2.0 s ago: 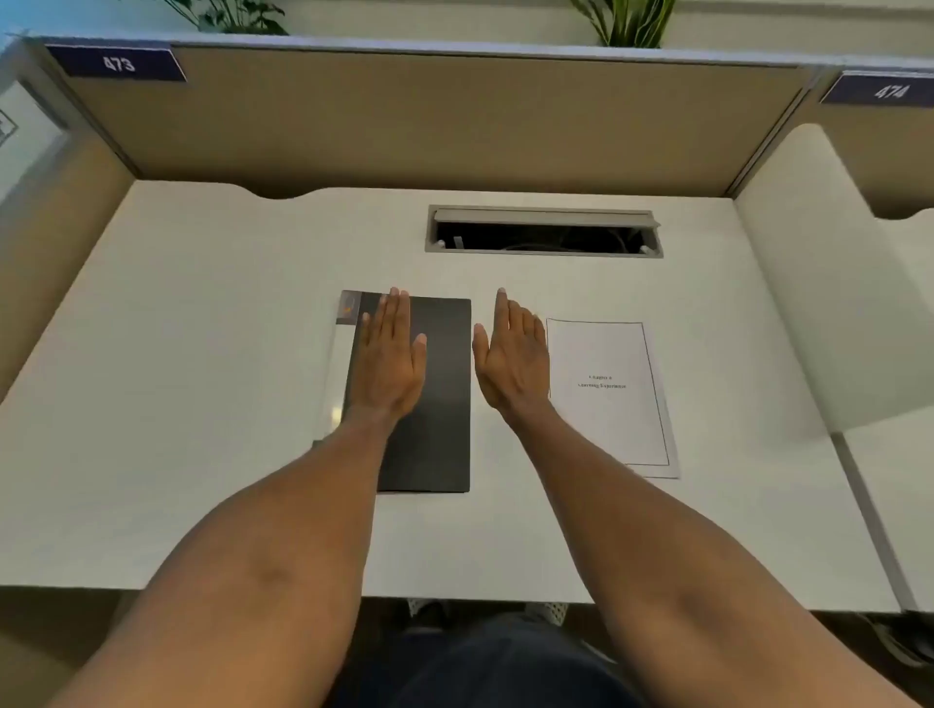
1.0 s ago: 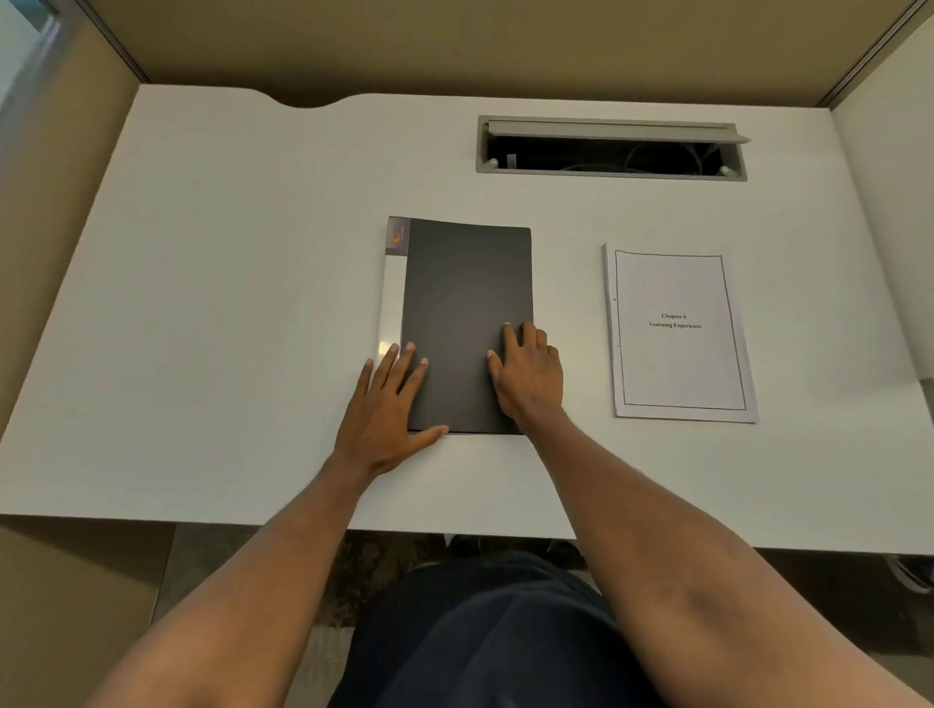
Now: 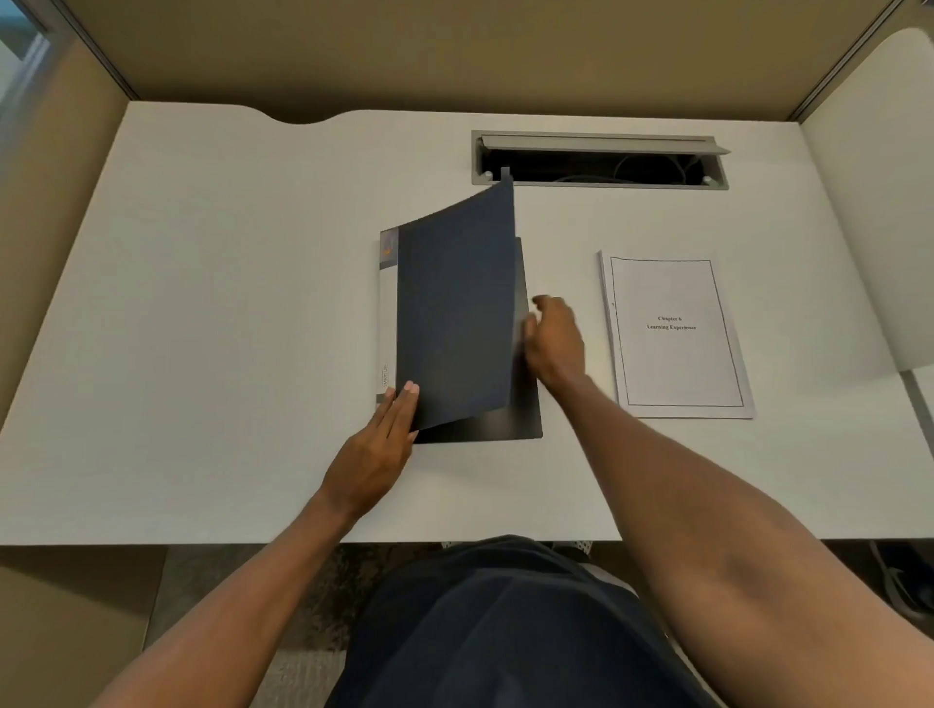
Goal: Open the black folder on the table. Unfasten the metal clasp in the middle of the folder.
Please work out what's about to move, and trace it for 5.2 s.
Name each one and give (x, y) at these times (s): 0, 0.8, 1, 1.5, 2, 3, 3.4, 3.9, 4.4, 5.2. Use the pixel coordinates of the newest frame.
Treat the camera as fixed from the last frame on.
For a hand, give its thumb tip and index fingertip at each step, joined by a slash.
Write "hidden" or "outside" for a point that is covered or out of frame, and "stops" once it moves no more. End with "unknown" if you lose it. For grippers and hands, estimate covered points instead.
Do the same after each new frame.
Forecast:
black folder: (455, 324) (376, 330) (379, 334) (385, 336) stops
left hand: (411, 431)/(409, 390) (317, 428)/(325, 433) (311, 429)/(292, 440) (348, 413)/(325, 387) (427, 375)/(364, 335) (406, 379)/(365, 339) (426, 383)/(366, 340) (430, 380)/(365, 339) (428, 379)/(365, 339) (427, 371)/(367, 336)
right hand: (535, 313)/(536, 302) (465, 374)/(482, 322) (467, 374)/(484, 323) (469, 374)/(485, 322) (468, 374)/(484, 322) (398, 347)/(444, 313) (402, 344)/(443, 311) (407, 311)/(413, 302) (423, 282)/(412, 282) (427, 273)/(423, 264)

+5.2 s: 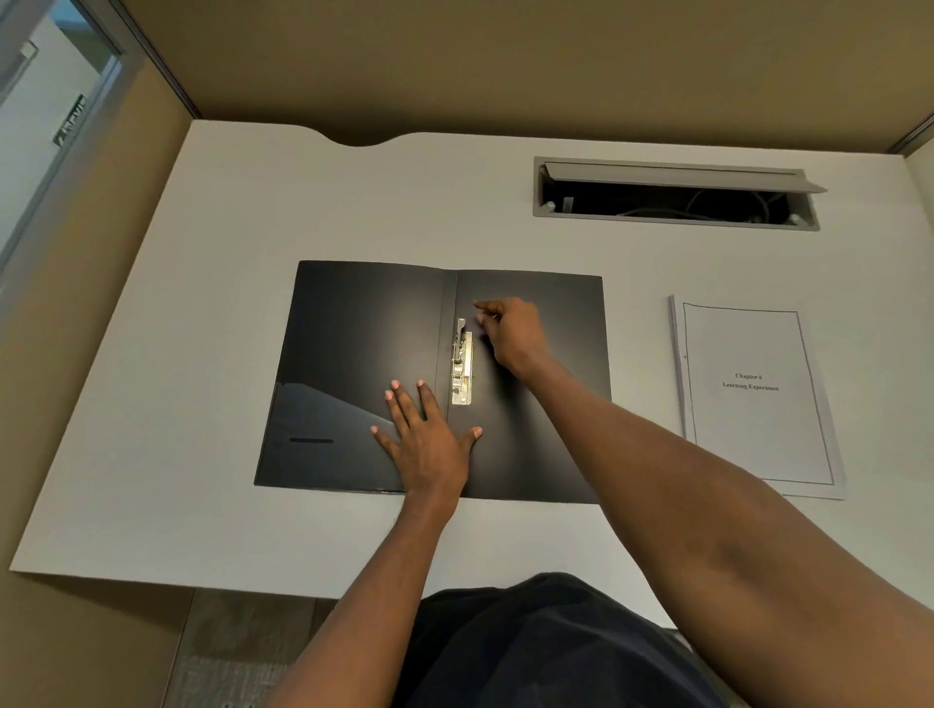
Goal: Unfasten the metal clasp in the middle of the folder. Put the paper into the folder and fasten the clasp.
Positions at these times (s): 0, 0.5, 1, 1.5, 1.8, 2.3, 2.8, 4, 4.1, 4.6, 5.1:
stack of white printed paper: (753, 393) (753, 393) (753, 393) (753, 393) (748, 394) (740, 395) (741, 395) (581, 378) (570, 378) (544, 373) (532, 377)
left hand: (480, 422)/(418, 380) (524, 411)/(491, 374) (659, 409)/(632, 375) (715, 407)/(672, 369) (723, 410)/(677, 374) (703, 386)/(683, 386) (692, 396)/(686, 387) (503, 370)/(503, 358) (472, 365)/(471, 346) (458, 414)/(439, 343) (450, 409)/(441, 345)
right hand: (484, 316)/(480, 305) (566, 347)/(565, 327) (729, 385)/(732, 364) (831, 402)/(853, 386) (821, 399)/(836, 389) (797, 409)/(823, 399) (800, 409)/(827, 395) (653, 388)/(641, 392) (641, 387)/(629, 383) (608, 380)/(599, 375) (594, 381)/(590, 379)

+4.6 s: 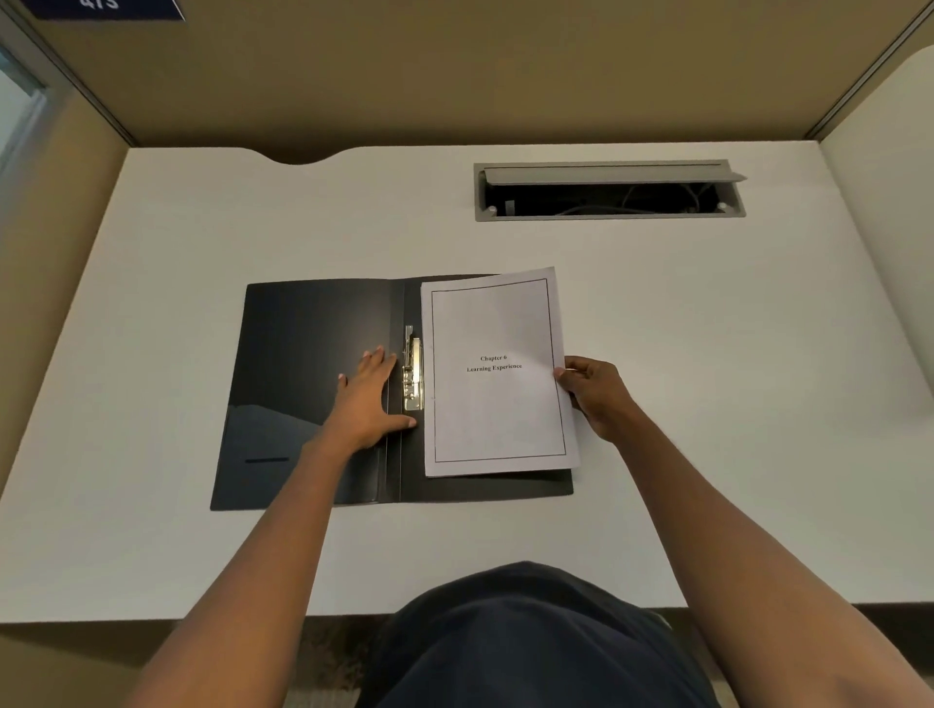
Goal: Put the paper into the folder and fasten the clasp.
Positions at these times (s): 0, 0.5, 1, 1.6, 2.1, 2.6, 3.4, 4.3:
stack of white printed paper: (496, 372) (485, 377) stops
left hand: (413, 419)/(390, 351) (405, 416)/(393, 353) (396, 315)/(409, 306) (409, 297)/(408, 306) (408, 290)/(413, 283) (452, 288)/(463, 280) (402, 285)/(410, 299) (409, 297)/(409, 289)
right hand: (555, 374)/(547, 370) (542, 376)/(539, 374) (543, 379)/(553, 390) (539, 384)/(545, 375) (544, 391)/(560, 371) (498, 499)/(488, 490) (544, 373)/(552, 363) (513, 389)/(538, 349)

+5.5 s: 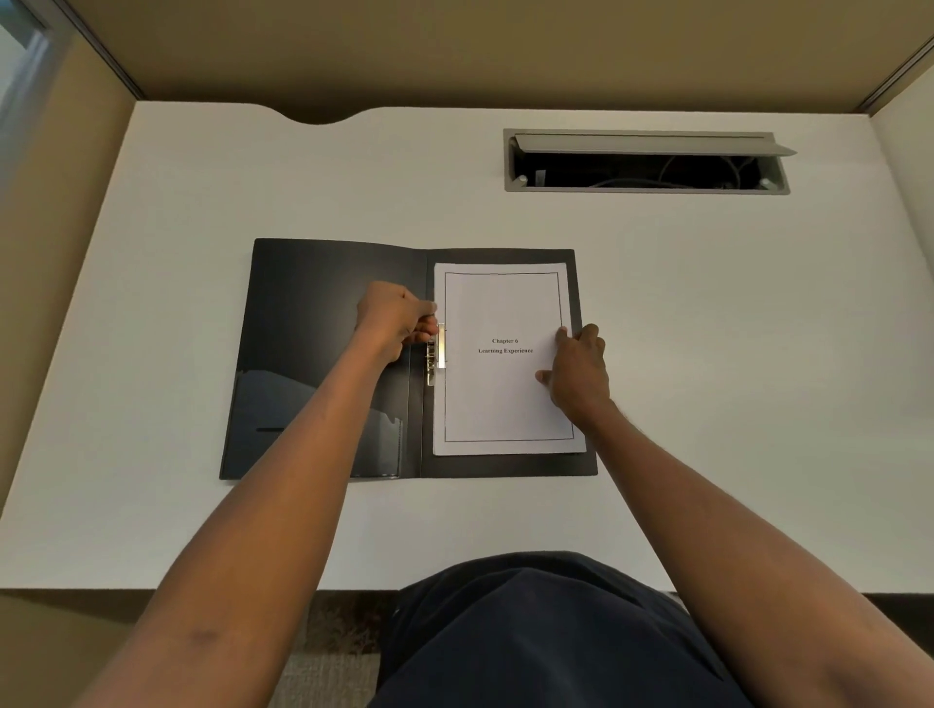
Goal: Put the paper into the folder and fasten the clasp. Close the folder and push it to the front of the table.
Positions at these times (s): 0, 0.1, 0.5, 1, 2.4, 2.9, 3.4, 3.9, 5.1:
black folder: (412, 359) (412, 359) (413, 362) (412, 363) (416, 365) (413, 365) (413, 364) (408, 361) (518, 351)
stack of white printed paper: (506, 358) (508, 356) (507, 355) (507, 355) (507, 354) (507, 356) (505, 358) (506, 356) (595, 442)
left hand: (433, 309)/(426, 314) (433, 318)/(426, 322) (424, 363)/(424, 361) (429, 375)/(419, 383) (431, 377)/(420, 387) (407, 376)/(412, 381) (286, 370)/(262, 355) (232, 353)/(237, 364) (503, 337)/(503, 294)
right hand: (542, 370)/(569, 329) (543, 372)/(569, 329) (543, 371)/(568, 332) (544, 370)/(567, 335) (542, 371)/(568, 330) (541, 372)/(568, 337) (458, 427)/(474, 376) (459, 436)/(472, 392) (548, 305)/(548, 269)

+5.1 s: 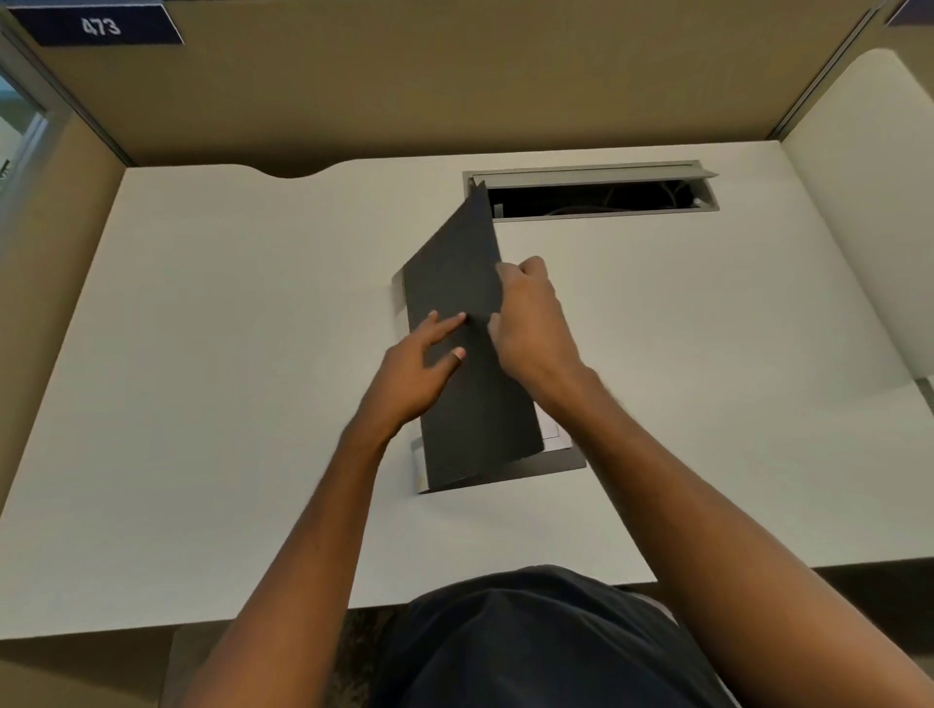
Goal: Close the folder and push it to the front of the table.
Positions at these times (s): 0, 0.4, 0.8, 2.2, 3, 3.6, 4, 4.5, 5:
black folder: (479, 358) (497, 367) (492, 377) (492, 374) (456, 369) (401, 288) (392, 242) (390, 239) (392, 234)
left hand: (464, 346)/(462, 308) (510, 382)/(497, 339) (508, 398)/(499, 354) (421, 367)/(410, 355) (382, 366)/(375, 353) (329, 282)/(324, 277) (329, 229)/(324, 230) (330, 232)/(325, 239) (333, 234)/(313, 224)
right hand: (500, 313)/(497, 281) (536, 357)/(553, 330) (527, 395)/(548, 369) (526, 388)/(550, 351) (502, 362)/(520, 348) (442, 283)/(469, 254) (431, 236)/(457, 217) stops

